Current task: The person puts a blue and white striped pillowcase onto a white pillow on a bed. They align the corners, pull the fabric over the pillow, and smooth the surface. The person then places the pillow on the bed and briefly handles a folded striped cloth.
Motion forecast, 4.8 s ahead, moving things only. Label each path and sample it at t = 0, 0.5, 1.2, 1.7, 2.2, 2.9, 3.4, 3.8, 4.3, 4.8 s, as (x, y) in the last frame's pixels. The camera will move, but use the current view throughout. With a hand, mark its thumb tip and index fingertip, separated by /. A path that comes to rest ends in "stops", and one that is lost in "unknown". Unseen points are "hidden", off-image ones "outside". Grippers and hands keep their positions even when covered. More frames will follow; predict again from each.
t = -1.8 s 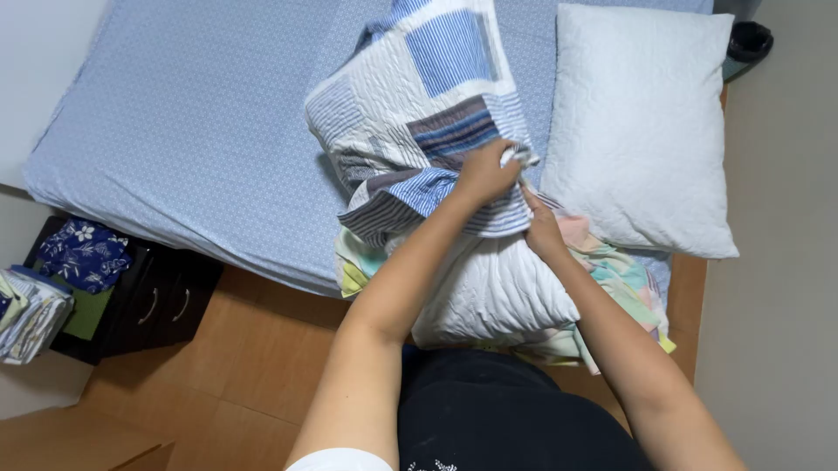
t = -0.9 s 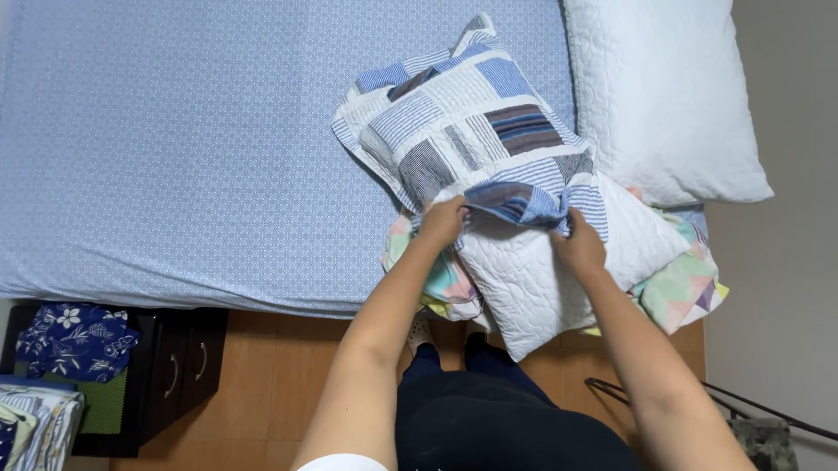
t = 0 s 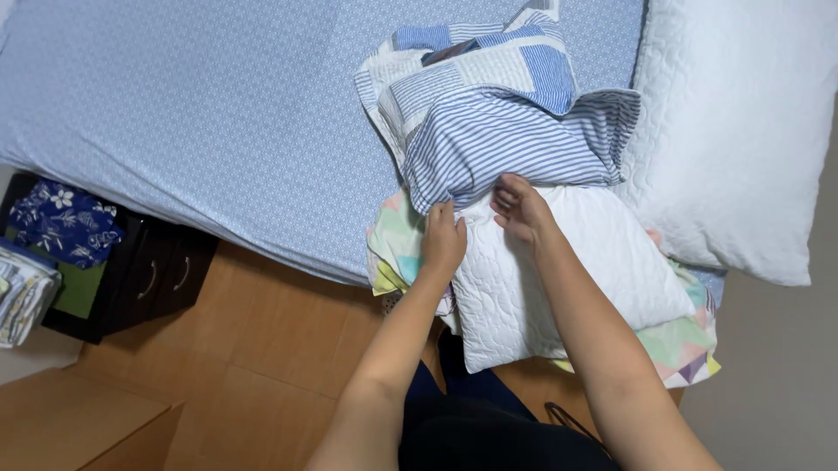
blue and white striped patchwork pillowcase: (491, 115) (491, 119) (509, 124) (519, 134) (510, 146) (496, 175) (510, 158) (441, 94) (324, 10) outside
white quilted pillow: (557, 255) (552, 253) (563, 262) (545, 273) (525, 286) (548, 311) (539, 302) (442, 252) (216, 144) (190, 108)
left hand: (462, 219)/(454, 203) (450, 215)/(447, 202) (458, 215)/(461, 204) (498, 222)/(496, 220) (496, 256)/(495, 236) (538, 247)/(536, 245) (560, 217)/(547, 210) (464, 140)/(471, 151) (215, 60)/(230, 57) (205, 69)/(212, 60)
right hand: (507, 180)/(507, 181) (485, 186)/(480, 195) (468, 272)/(492, 227) (514, 201)/(512, 195) (581, 229)/(580, 221) (571, 282)/(584, 267) (536, 262)/(535, 238) (438, 171)/(437, 150) (324, 133)/(348, 118) (289, 99)/(298, 84)

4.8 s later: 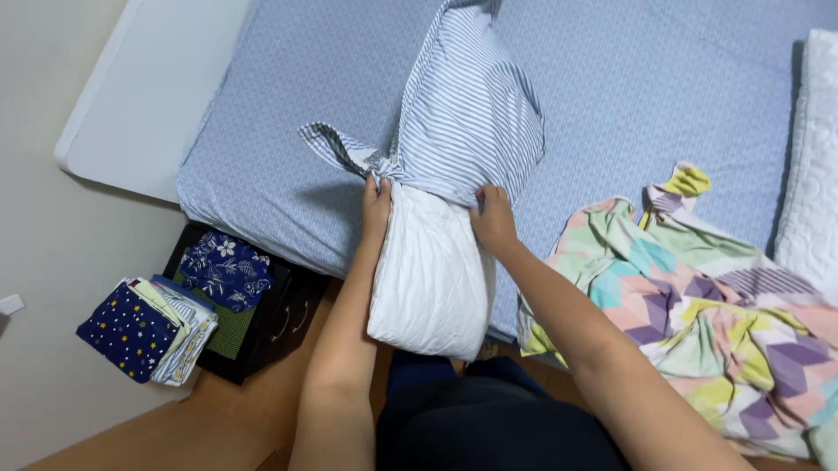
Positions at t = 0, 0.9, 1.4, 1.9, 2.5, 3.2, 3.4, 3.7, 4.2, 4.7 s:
blue and white striped patchwork pillowcase: (461, 115) (559, 89) (531, 82) (533, 110) (553, 122) (534, 127) (541, 111) (542, 104) (552, 137) (550, 161)
white quilted pillow: (432, 249) (462, 176) (432, 178) (435, 207) (456, 221) (453, 248) (467, 237) (470, 234) (471, 240) (451, 258)
left hand: (385, 183)/(388, 173) (425, 125)/(433, 126) (526, 143)/(528, 134) (540, 161)/(547, 157) (566, 166)/(569, 167) (509, 198)/(489, 199) (517, 177)/(500, 182) (520, 163)/(508, 167) (588, 121)/(604, 106) (598, 160)/(612, 158)
right hand: (471, 208)/(479, 193) (510, 132)/(516, 119) (520, 187)/(526, 181) (586, 186)/(583, 189) (595, 200)/(584, 200) (606, 168)/(605, 155) (611, 138)/(602, 137) (612, 119)/(598, 122) (590, 174)/(588, 159) (547, 221)/(534, 222)

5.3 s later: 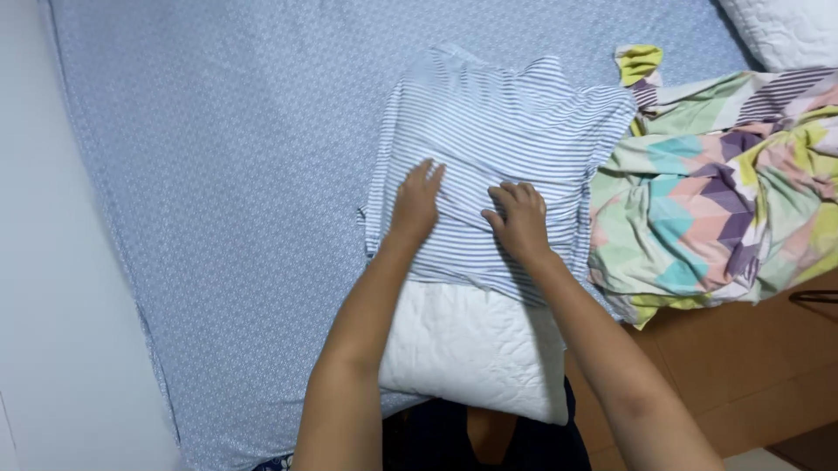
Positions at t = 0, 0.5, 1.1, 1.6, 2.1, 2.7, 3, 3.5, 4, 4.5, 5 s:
blue and white striped patchwork pillowcase: (491, 177) (518, 168) (509, 181) (501, 194) (527, 185) (586, 184) (642, 185) (685, 191) (648, 188) (602, 209) (610, 238)
white quilted pillow: (471, 314) (489, 327) (495, 346) (518, 361) (558, 358) (635, 344) (701, 341) (779, 344) (760, 336) (727, 367) (757, 439)
left hand: (436, 190)/(442, 170) (453, 189)/(454, 188) (397, 178)/(393, 174) (437, 210)/(442, 210) (540, 126)/(552, 118) (611, 100)/(628, 70) (655, 73)/(681, 47) (729, 75)/(699, 94) (654, 109)/(635, 108) (579, 62)/(574, 53) (572, 89)/(572, 85)
right hand: (489, 211)/(496, 188) (509, 191)/(516, 189) (403, 210)/(405, 185) (440, 193)/(439, 176) (576, 87)/(584, 83) (645, 51)/(644, 64) (685, 54)/(672, 63) (688, 32)/(731, 9) (649, 42)/(647, 45) (631, 59)/(612, 78) (672, 26)/(663, 47)

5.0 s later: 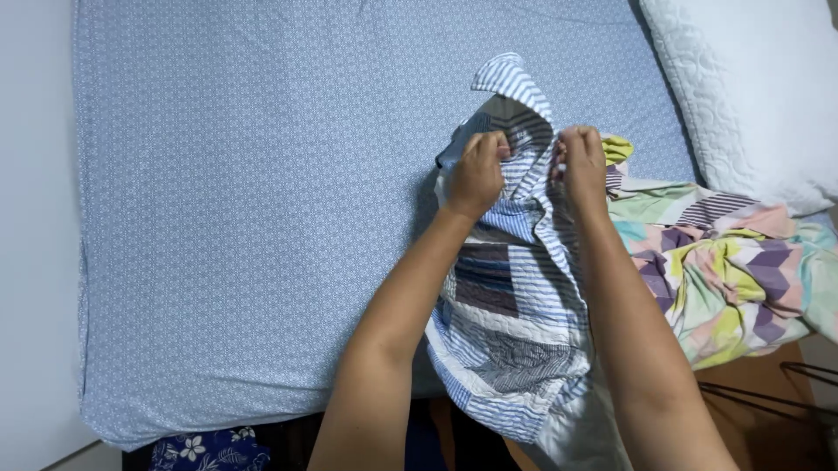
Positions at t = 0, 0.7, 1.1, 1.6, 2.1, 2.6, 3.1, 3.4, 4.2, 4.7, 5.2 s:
blue and white striped patchwork pillowcase: (508, 262) (504, 274) (500, 268) (495, 269) (490, 256) (478, 259) (482, 259) (469, 267) (482, 255) (478, 249) (439, 203)
white quilted pillow: (570, 425) (560, 426) (560, 421) (568, 409) (555, 394) (539, 389) (543, 391) (528, 389) (514, 383) (511, 411) (425, 372)
left hand: (504, 147)/(505, 144) (518, 162)/(530, 146) (517, 158)/(534, 151) (505, 162)/(520, 153) (477, 105)/(473, 95) (466, 119)/(455, 127) (461, 112)/(454, 117) (460, 145)/(458, 140) (491, 228)/(489, 228) (430, 246)/(415, 227) (386, 212)/(389, 216)
right hand: (572, 130)/(566, 141) (548, 183)/(556, 192) (544, 169)/(544, 186) (556, 102)/(562, 107) (541, 114)/(523, 137) (507, 144)/(503, 134) (514, 129)/(504, 114) (500, 173)/(496, 172) (525, 239)/(537, 220) (502, 312)/(544, 262) (510, 263)/(506, 266)

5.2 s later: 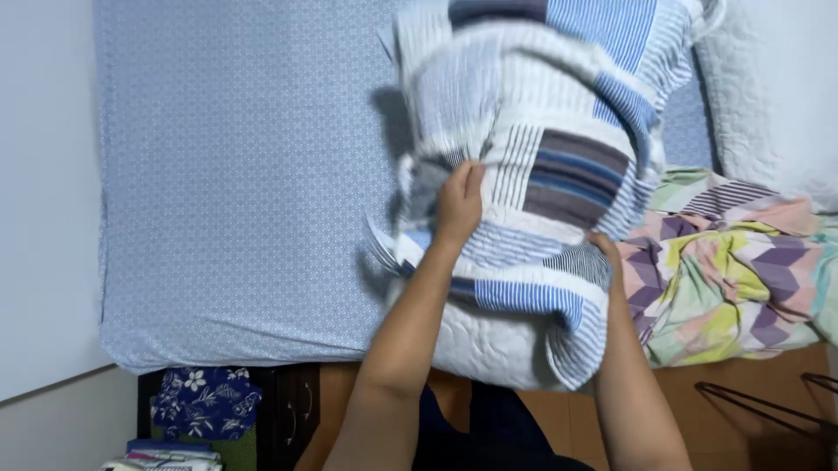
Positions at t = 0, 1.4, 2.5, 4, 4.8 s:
blue and white striped patchwork pillowcase: (530, 164) (478, 96) (491, 92) (533, 53) (509, 88)
white quilted pillow: (491, 334) (459, 257) (479, 245) (507, 220) (482, 244)
left hand: (480, 169)/(481, 172) (469, 130)/(455, 130) (542, 130)/(542, 112) (458, 81)/(468, 74) (470, 87)/(481, 77)
right hand: (593, 236)/(588, 239) (539, 139)/(555, 129) (555, 158)/(555, 162) (513, 110)/(515, 114) (493, 11)/(494, 11)

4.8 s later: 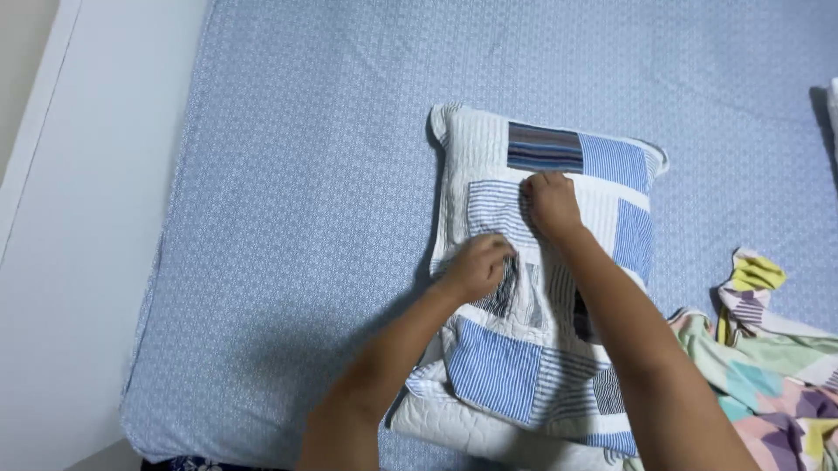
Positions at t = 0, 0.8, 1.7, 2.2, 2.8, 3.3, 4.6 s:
blue and white striped patchwork pillowcase: (540, 268) (526, 283) (520, 301) (505, 305) (515, 298) (512, 310) (512, 281)
white quilted pillow: (498, 434) (496, 444) (483, 452) (477, 456) (481, 460) (484, 454) (497, 450)
left hand: (501, 268)/(513, 260) (505, 213)/(499, 212) (487, 294)/(491, 294) (497, 293)/(474, 284) (516, 260)/(515, 258) (507, 299)/(492, 298) (541, 291)/(542, 289)
right hand: (530, 188)/(531, 186) (527, 234)/(546, 197) (544, 242)/(545, 228) (524, 267)/(521, 264) (574, 234)/(578, 247) (566, 256)/(573, 278) (591, 295)/(586, 291)

